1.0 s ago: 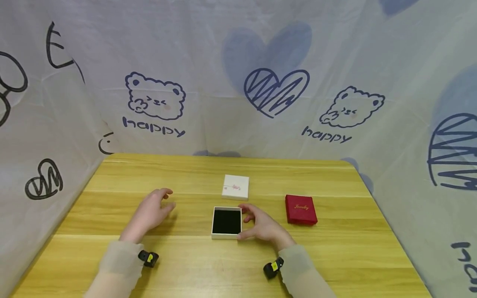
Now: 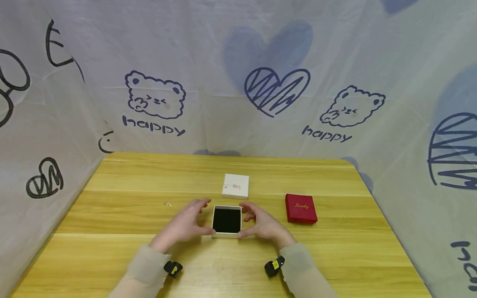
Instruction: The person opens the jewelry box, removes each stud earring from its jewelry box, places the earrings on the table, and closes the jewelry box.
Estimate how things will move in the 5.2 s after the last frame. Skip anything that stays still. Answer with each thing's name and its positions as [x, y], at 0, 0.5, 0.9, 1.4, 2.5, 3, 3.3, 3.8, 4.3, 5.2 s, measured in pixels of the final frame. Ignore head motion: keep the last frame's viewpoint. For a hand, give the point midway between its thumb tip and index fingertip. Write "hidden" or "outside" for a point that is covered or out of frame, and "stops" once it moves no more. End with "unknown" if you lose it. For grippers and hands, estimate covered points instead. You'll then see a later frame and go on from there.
white jewelry box lid with pink print: [236, 185] [236, 185] [236, 185] [236, 185] [234, 187] [235, 188] [240, 184] [239, 188] [234, 199] [227, 212]
right hand: [236, 215] [239, 204] [242, 195] [245, 186] [239, 186] [240, 186] [245, 184] [244, 187] [240, 196] [235, 208]

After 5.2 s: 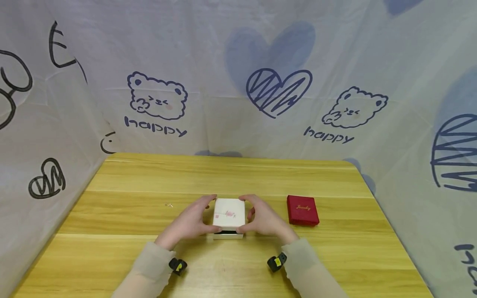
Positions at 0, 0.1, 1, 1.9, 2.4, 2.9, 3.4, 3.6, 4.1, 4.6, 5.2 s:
white jewelry box lid with pink print: [229, 214] [229, 214] [228, 219] [228, 222] [228, 222] [227, 221] [215, 215] [210, 212] [196, 205] stops
left hand: [218, 208] [218, 209] [218, 213] [219, 217] [219, 218] [217, 217] [206, 211] [201, 208] [190, 202] [187, 200] [186, 199]
right hand: [236, 210] [236, 211] [235, 214] [235, 217] [234, 217] [234, 216] [222, 211] [217, 208] [205, 202] [201, 201] [205, 199]

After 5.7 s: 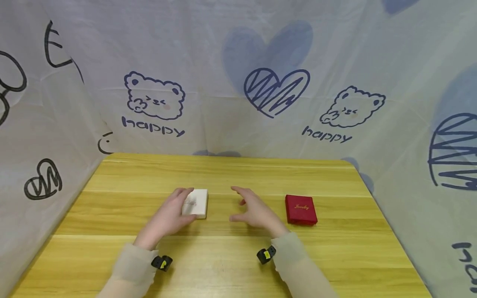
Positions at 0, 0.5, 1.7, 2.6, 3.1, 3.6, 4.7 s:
red jewelry box lid with gold lettering: [301, 209] [301, 209] [301, 209] [295, 210] [291, 212] [284, 212] [248, 215]
left hand: [197, 199] [227, 207] [263, 210] [275, 212] [278, 212] [271, 208] [238, 210]
right hand: [230, 199] [269, 198] [301, 203] [296, 207] [291, 208] [285, 209] [251, 211]

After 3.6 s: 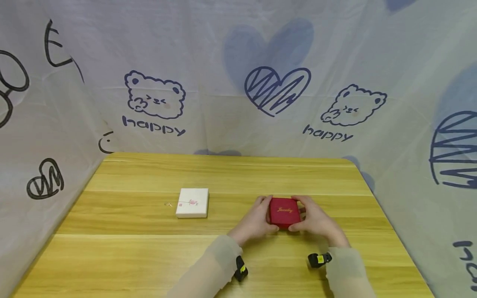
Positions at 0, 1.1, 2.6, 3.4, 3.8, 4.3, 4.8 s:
red jewelry box lid with gold lettering: [285, 211] [249, 214] [239, 223] stops
left hand: [272, 207] [239, 209] [229, 219] stops
right hand: [286, 208] [252, 210] [242, 219] stops

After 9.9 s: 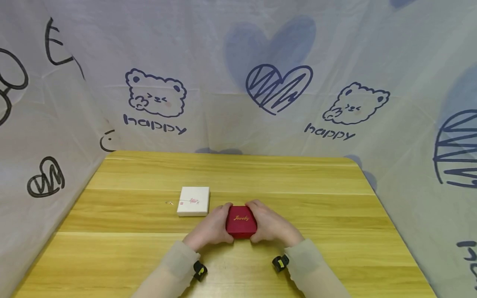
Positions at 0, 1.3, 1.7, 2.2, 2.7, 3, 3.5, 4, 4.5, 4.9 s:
red jewelry box lid with gold lettering: [241, 219] [243, 217] [250, 215] [261, 211] [272, 200] [274, 196] stops
red jewelry box base with black lining: [241, 237] [241, 236] [242, 225] stops
right hand: [246, 217] [245, 215] [252, 212] [262, 208] [272, 199] [274, 196] [274, 192] [274, 192] [269, 193] [256, 205]

